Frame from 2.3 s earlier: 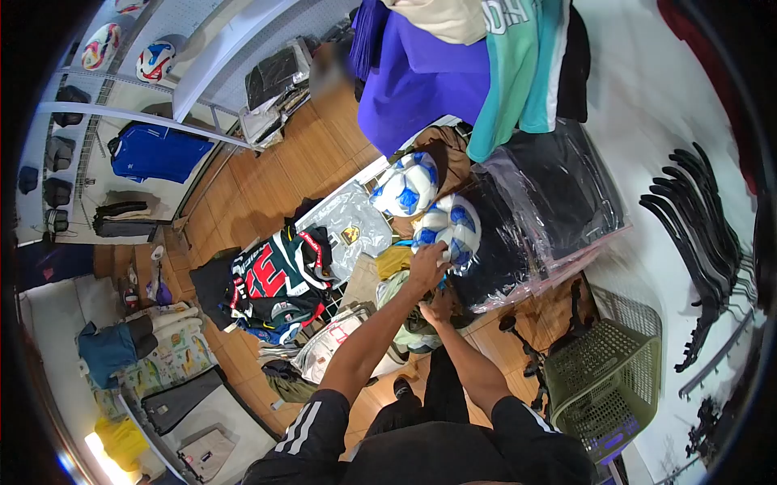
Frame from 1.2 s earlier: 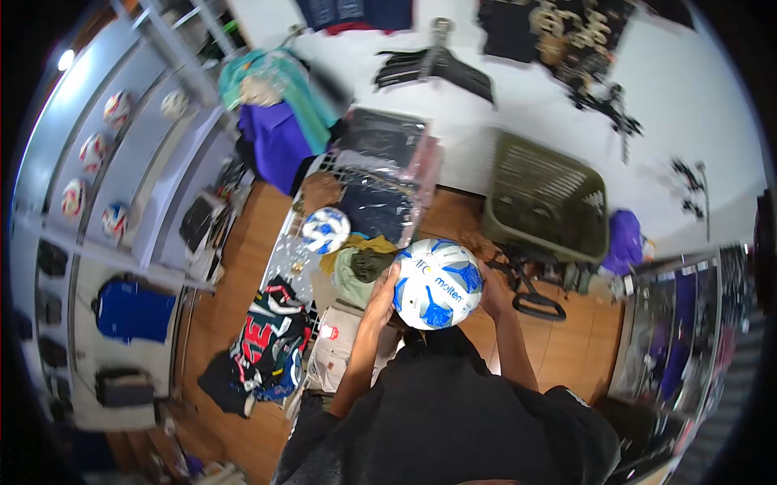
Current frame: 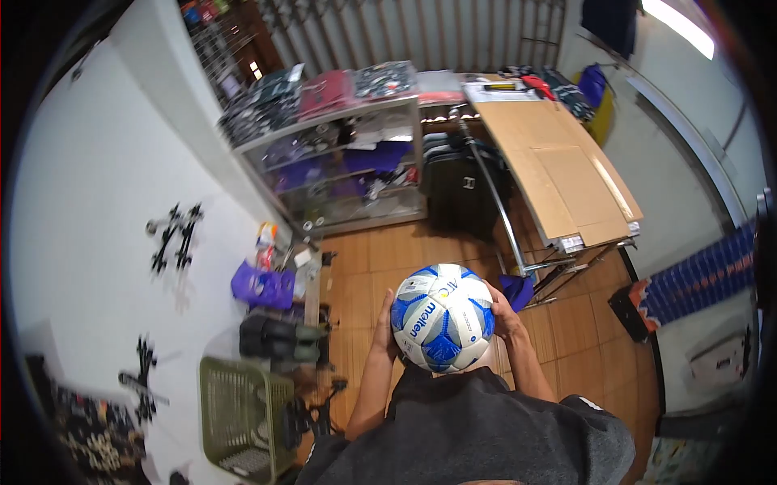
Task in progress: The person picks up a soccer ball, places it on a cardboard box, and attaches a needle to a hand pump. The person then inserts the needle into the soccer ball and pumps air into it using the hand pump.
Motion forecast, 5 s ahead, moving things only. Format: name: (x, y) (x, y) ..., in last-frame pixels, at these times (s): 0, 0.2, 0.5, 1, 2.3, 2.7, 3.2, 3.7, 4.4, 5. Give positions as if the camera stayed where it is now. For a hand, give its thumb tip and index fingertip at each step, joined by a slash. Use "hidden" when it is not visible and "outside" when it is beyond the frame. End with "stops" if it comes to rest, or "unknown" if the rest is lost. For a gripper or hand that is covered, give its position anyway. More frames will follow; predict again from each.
blue and white soccer ball: (443, 318) (461, 282) (459, 239) (488, 201) (548, 143) (551, 148) stops
small metal inflation needle: hidden hidden hidden hidden hidden hidden (528, 92) (528, 92) (533, 82) (537, 73)
left hand: (387, 289)/(417, 289) (416, 246)/(443, 252) (439, 228)/(437, 208) (469, 194)/(471, 172) (530, 127)/(537, 126) (526, 95)/(527, 88) (521, 96)/(518, 93) (520, 90)/(518, 90) (516, 86)/(518, 86) (531, 76)/(536, 78)
right hand: (493, 308)/(465, 279) (503, 273)/(490, 256) (490, 239)/(496, 229) (493, 204)/(527, 205) (555, 140)/(574, 148) (564, 148)/(580, 154) (544, 95)/(553, 92) (529, 93)/(531, 92) (528, 86)/(528, 89) (540, 78)/(539, 79)

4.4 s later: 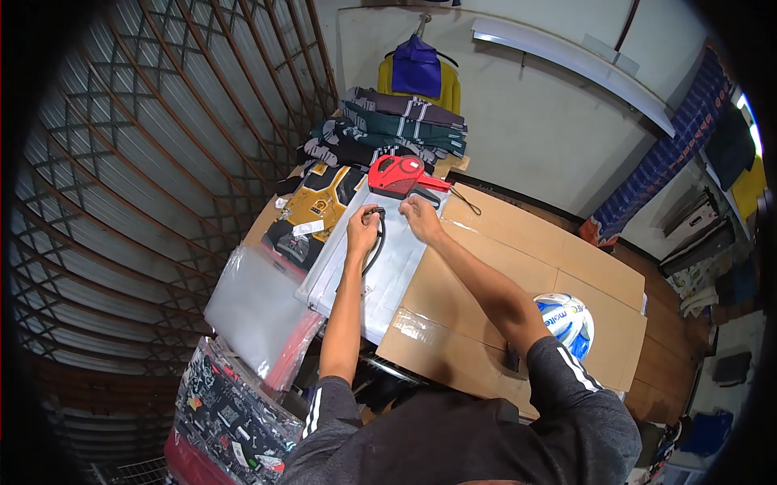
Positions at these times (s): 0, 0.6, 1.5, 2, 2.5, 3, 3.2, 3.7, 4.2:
gold and black hand pump: (367, 249) (432, 293) (507, 360) (510, 344) (487, 338) (479, 346) (478, 345) (473, 349) (472, 349)
small metal inflation needle: (439, 226) (474, 237) (565, 324) (558, 312) (546, 304) (536, 298) (533, 295) (534, 302) (534, 304)
left hand: (376, 215)/(375, 208) (444, 232)/(449, 222) (531, 306)/(537, 292) (536, 310)/(541, 279) (523, 300)/(522, 290) (524, 294)/(526, 299) (523, 294)/(525, 296) (526, 297)/(525, 301) (526, 298)/(525, 304)
right hand: (400, 202)/(400, 205) (476, 237)/(474, 236) (557, 322)/(560, 321) (557, 314)/(556, 310) (580, 343)/(605, 338) (570, 339)/(597, 329) (573, 338)/(595, 320) stops

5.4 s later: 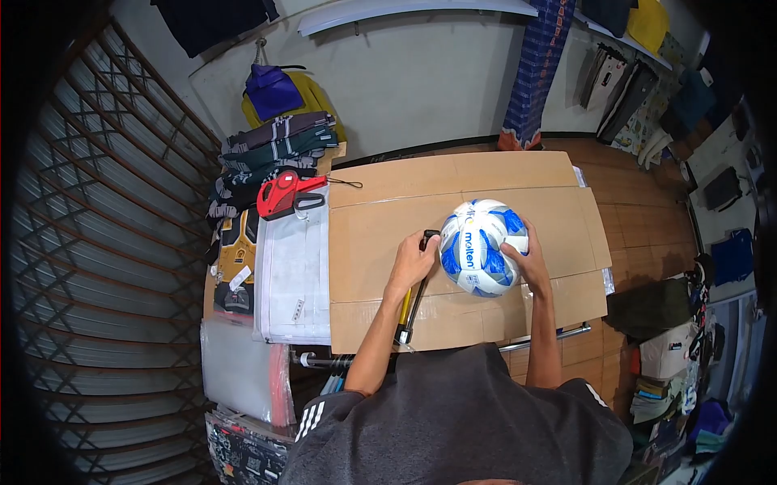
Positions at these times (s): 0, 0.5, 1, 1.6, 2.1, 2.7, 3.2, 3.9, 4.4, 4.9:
blue and white soccer ball: (483, 249) (483, 248) (485, 249) (485, 249) (482, 212) (481, 195) stops
gold and black hand pump: (407, 303) (406, 299) (411, 304) (411, 300) (414, 280) (462, 277) (462, 283) (451, 286) (462, 282) (454, 289)
left hand: (436, 237)/(433, 242) (431, 236)/(431, 230) (451, 240)/(452, 232) (436, 253)/(426, 229) (420, 283)/(409, 263) (472, 286)/(460, 264) (467, 308)/(451, 294) (447, 278)/(435, 256) (453, 274)/(439, 257) (445, 267)/(434, 256)
right hand: (500, 246)/(517, 217) (507, 239)/(518, 218) (507, 238)/(517, 218) (499, 257)/(537, 229) (503, 253)/(529, 225) (462, 278)/(464, 257) (469, 278)/(461, 260) (461, 298)/(455, 276) (475, 275)/(467, 275) (457, 289)/(448, 287)

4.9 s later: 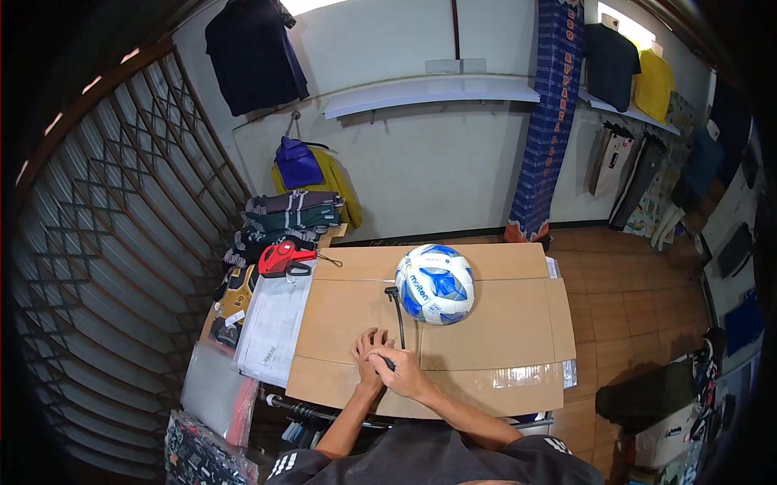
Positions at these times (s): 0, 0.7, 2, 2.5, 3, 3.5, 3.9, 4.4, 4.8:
right hand: (372, 357)/(366, 355) (365, 355)/(371, 356) (336, 347)/(362, 361) (352, 349)/(370, 359) (353, 343)/(368, 350) (335, 354)/(356, 358) (356, 343)/(369, 348) (347, 349)/(362, 349) (358, 343)/(368, 346)

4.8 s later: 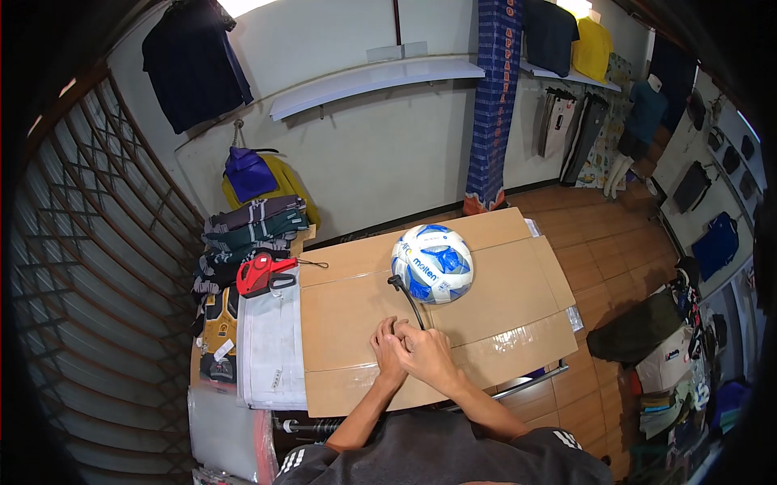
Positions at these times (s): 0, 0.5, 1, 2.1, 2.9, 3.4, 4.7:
gold and black hand pump: (403, 346) (402, 344) (416, 357) (408, 347) (410, 346) (414, 352) (406, 347)
right hand: (389, 338)/(399, 339) (384, 335)/(395, 336) (396, 354)/(406, 351) (395, 337)/(403, 336) (394, 340)/(405, 341) (394, 354)/(407, 351) (391, 340)/(401, 340)

